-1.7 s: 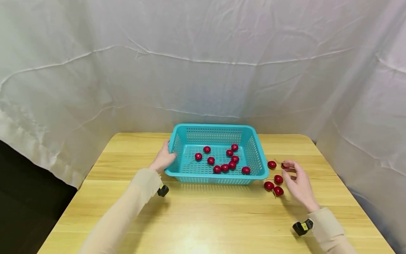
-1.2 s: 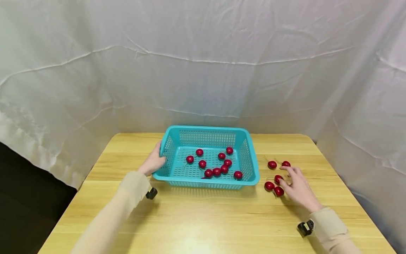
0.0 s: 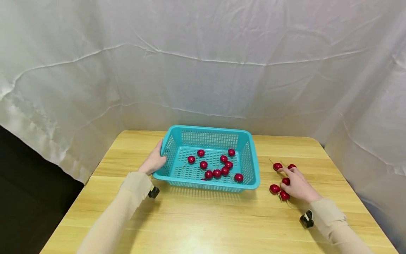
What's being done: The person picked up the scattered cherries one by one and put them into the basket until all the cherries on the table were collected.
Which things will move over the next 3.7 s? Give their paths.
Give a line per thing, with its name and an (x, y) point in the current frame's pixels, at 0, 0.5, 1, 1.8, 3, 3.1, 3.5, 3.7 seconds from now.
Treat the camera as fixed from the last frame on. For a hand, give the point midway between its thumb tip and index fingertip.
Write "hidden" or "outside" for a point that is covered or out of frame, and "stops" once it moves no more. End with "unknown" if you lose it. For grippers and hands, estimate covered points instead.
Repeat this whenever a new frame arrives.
red cherry: (286, 182) (288, 181) (289, 180) (290, 173) (259, 142) (254, 141) (235, 136) (227, 139)
right hand: (280, 177) (283, 178) (285, 180) (285, 176) (254, 145) (251, 143) (231, 140) (224, 142)

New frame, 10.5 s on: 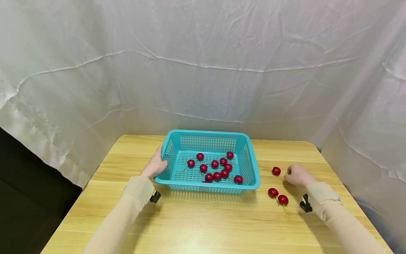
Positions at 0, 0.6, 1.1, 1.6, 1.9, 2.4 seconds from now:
red cherry: (290, 171) (286, 162) (276, 154) (261, 143) (249, 138) (230, 138)
right hand: (287, 178) (283, 168) (273, 158) (257, 147) (245, 142) (226, 143)

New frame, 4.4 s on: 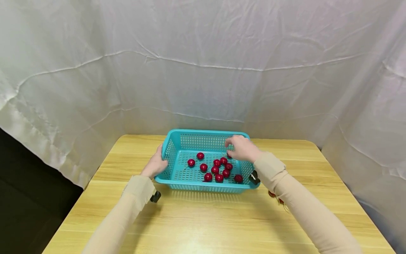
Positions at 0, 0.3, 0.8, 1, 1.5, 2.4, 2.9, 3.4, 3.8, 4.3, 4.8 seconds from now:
red cherry: (271, 194) (271, 194) (271, 194) (271, 194) (271, 194) (271, 194) (274, 193) (274, 194) (272, 193) (272, 188) (275, 184)
right hand: (227, 150) (235, 148) (251, 152) (257, 153) (269, 163) (270, 193) (273, 197) (273, 197) (271, 197) (274, 193) (272, 189)

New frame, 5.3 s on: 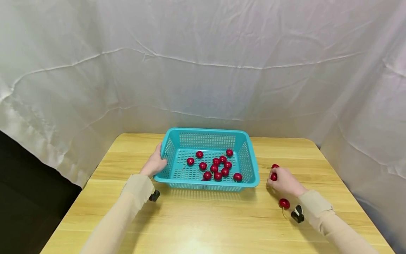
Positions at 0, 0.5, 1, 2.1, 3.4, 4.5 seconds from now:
red cherry: (273, 176) (272, 168) (267, 155) (241, 145) (236, 165) (236, 165)
right hand: (270, 180) (268, 172) (262, 159) (239, 150) (237, 155) (256, 157)

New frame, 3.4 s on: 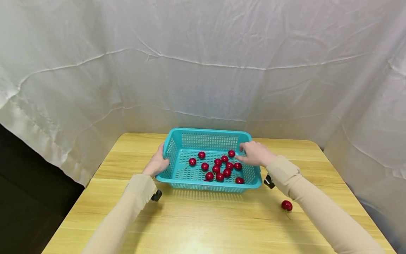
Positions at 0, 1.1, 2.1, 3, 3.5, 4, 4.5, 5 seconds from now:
red cherry: (287, 205) (287, 205) (287, 205) (287, 207) (285, 205) (284, 203) (283, 200) (282, 197)
right hand: (239, 156) (258, 158) (274, 184) (283, 207) (282, 207) (282, 204) stops

